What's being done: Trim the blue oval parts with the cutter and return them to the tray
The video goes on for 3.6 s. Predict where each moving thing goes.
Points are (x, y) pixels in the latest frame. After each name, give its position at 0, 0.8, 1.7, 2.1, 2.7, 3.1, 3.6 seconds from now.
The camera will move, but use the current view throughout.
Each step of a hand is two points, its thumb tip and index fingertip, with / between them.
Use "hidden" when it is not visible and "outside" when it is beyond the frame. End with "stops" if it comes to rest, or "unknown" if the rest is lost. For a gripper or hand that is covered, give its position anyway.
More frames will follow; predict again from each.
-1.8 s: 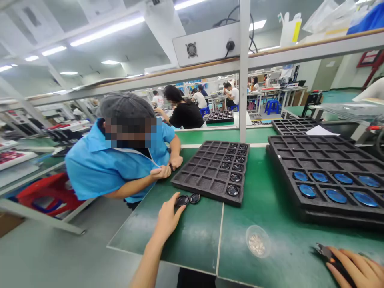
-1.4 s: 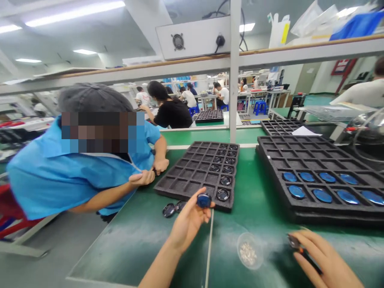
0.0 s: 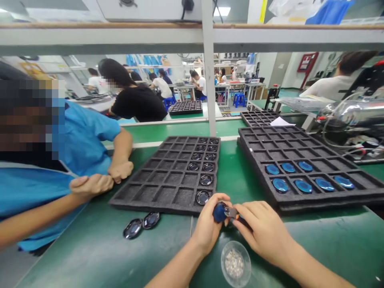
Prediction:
small cutter with black and orange handles: (236, 215) (235, 215) (246, 214) (242, 243) (234, 214) stops
right hand: (237, 221)/(234, 214) (236, 219)/(234, 212) (244, 219)/(240, 207) (240, 250)/(236, 240) (237, 218)/(235, 212) stops

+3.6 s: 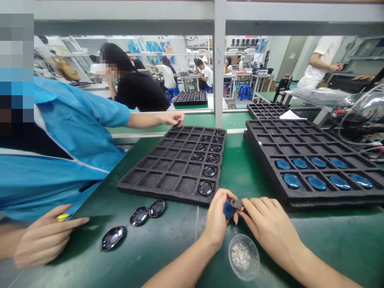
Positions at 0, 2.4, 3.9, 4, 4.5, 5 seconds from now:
small cutter with black and orange handles: (241, 207) (319, 222) (246, 200) stops
blue oval part: (229, 209) (272, 149) stops
blue oval part: (113, 238) (169, 230) (230, 201) (231, 202) (232, 206) (232, 206)
left hand: (228, 195)/(232, 200) (159, 224)/(175, 206) (229, 184)/(232, 192) (229, 185)/(233, 194) (230, 189)/(236, 199) (231, 188)/(237, 198)
right hand: (243, 212)/(242, 206) (311, 234)/(304, 213) (248, 206)/(242, 194) (248, 206)/(243, 194) (248, 204)/(244, 196) (248, 207)/(244, 198)

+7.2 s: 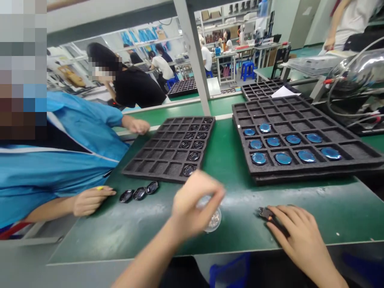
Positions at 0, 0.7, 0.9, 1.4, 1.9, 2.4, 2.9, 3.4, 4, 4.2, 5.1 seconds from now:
small cutter with black and orange handles: (271, 218) (275, 219) (274, 219) (272, 218) (272, 218) (272, 218) (272, 218) (271, 218) (211, 175) (213, 179) (208, 185)
blue oval part: (152, 188) (152, 188) (152, 188) (152, 188) (152, 188) (152, 188) (152, 188) (158, 188) (198, 180) (201, 182) (201, 191)
left hand: (224, 189)/(227, 192) (205, 236)/(208, 242) (203, 235)/(207, 245) (203, 214)/(207, 218) (210, 203)/(213, 203) (204, 197)/(205, 205) (180, 202)/(182, 201) (150, 187)/(157, 179) (205, 179)/(206, 174) (207, 182)/(206, 174) (197, 175)/(207, 186)

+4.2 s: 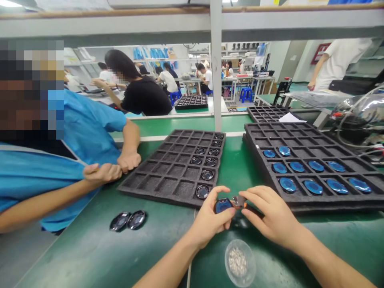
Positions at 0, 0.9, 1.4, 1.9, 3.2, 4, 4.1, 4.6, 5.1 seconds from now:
small cutter with black and orange handles: (244, 204) (237, 211) (237, 211) (238, 213) (239, 217) (246, 217) (253, 222) (251, 217) (276, 228)
blue oval part: (223, 206) (224, 218) (224, 218) (226, 219) (227, 223) (223, 218) (224, 219) (223, 220) (233, 188)
left hand: (237, 208)/(230, 196) (224, 198)/(233, 212) (223, 198)/(233, 213) (224, 201)/(233, 215) (226, 201)/(234, 217) (225, 202)/(231, 214) (225, 202)/(231, 214) (223, 197)/(232, 207) (240, 170)/(237, 179)
right hand: (246, 209)/(240, 196) (240, 215)/(236, 205) (240, 216)/(236, 206) (240, 220)/(236, 209) (243, 221)/(239, 211) (250, 224)/(243, 214) (254, 231)/(245, 218) (255, 221)/(246, 207) (283, 234)/(266, 208)

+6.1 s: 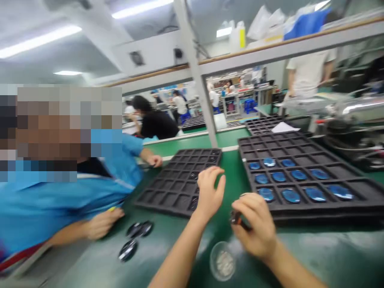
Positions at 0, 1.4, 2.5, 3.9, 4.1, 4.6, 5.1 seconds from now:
small cutter with black and orange handles: (238, 218) (219, 217) (217, 222) (220, 222) (220, 222) (218, 223) (226, 240)
blue oval part: (128, 250) (196, 224) (198, 225) (201, 226) (200, 226) (198, 228) (195, 218)
left hand: (220, 179)/(222, 175) (204, 207)/(213, 217) (208, 213)/(215, 224) (212, 215)/(217, 225) (211, 215)/(217, 225) (210, 215)/(216, 226) (204, 204)/(213, 209)
right hand: (236, 223)/(231, 208) (219, 222)/(218, 213) (217, 226)/(218, 220) (220, 225)/(220, 219) (220, 226)/(220, 219) (217, 228)/(218, 222) (225, 245)/(220, 237)

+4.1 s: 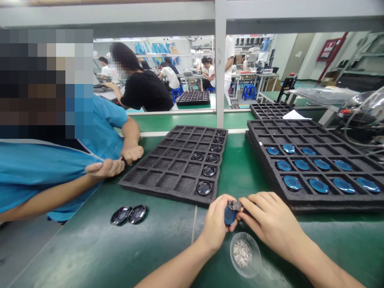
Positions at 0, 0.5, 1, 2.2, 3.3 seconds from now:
small cutter with black and orange handles: (241, 208) (240, 209) (253, 228) hidden (265, 204)
blue oval part: (230, 214) (228, 216) (223, 204) (278, 133) (283, 138)
blue oval part: (137, 214) (137, 214) (137, 214) hidden (213, 204)
left hand: (231, 199)/(238, 211) (230, 199)/(236, 211) (222, 186)/(229, 193) (265, 132)/(263, 132) (207, 182)/(217, 192)
right hand: (244, 212)/(240, 204) (242, 214)/(239, 207) (253, 234)/(245, 225) (252, 213)/(257, 188) (264, 210)/(254, 197)

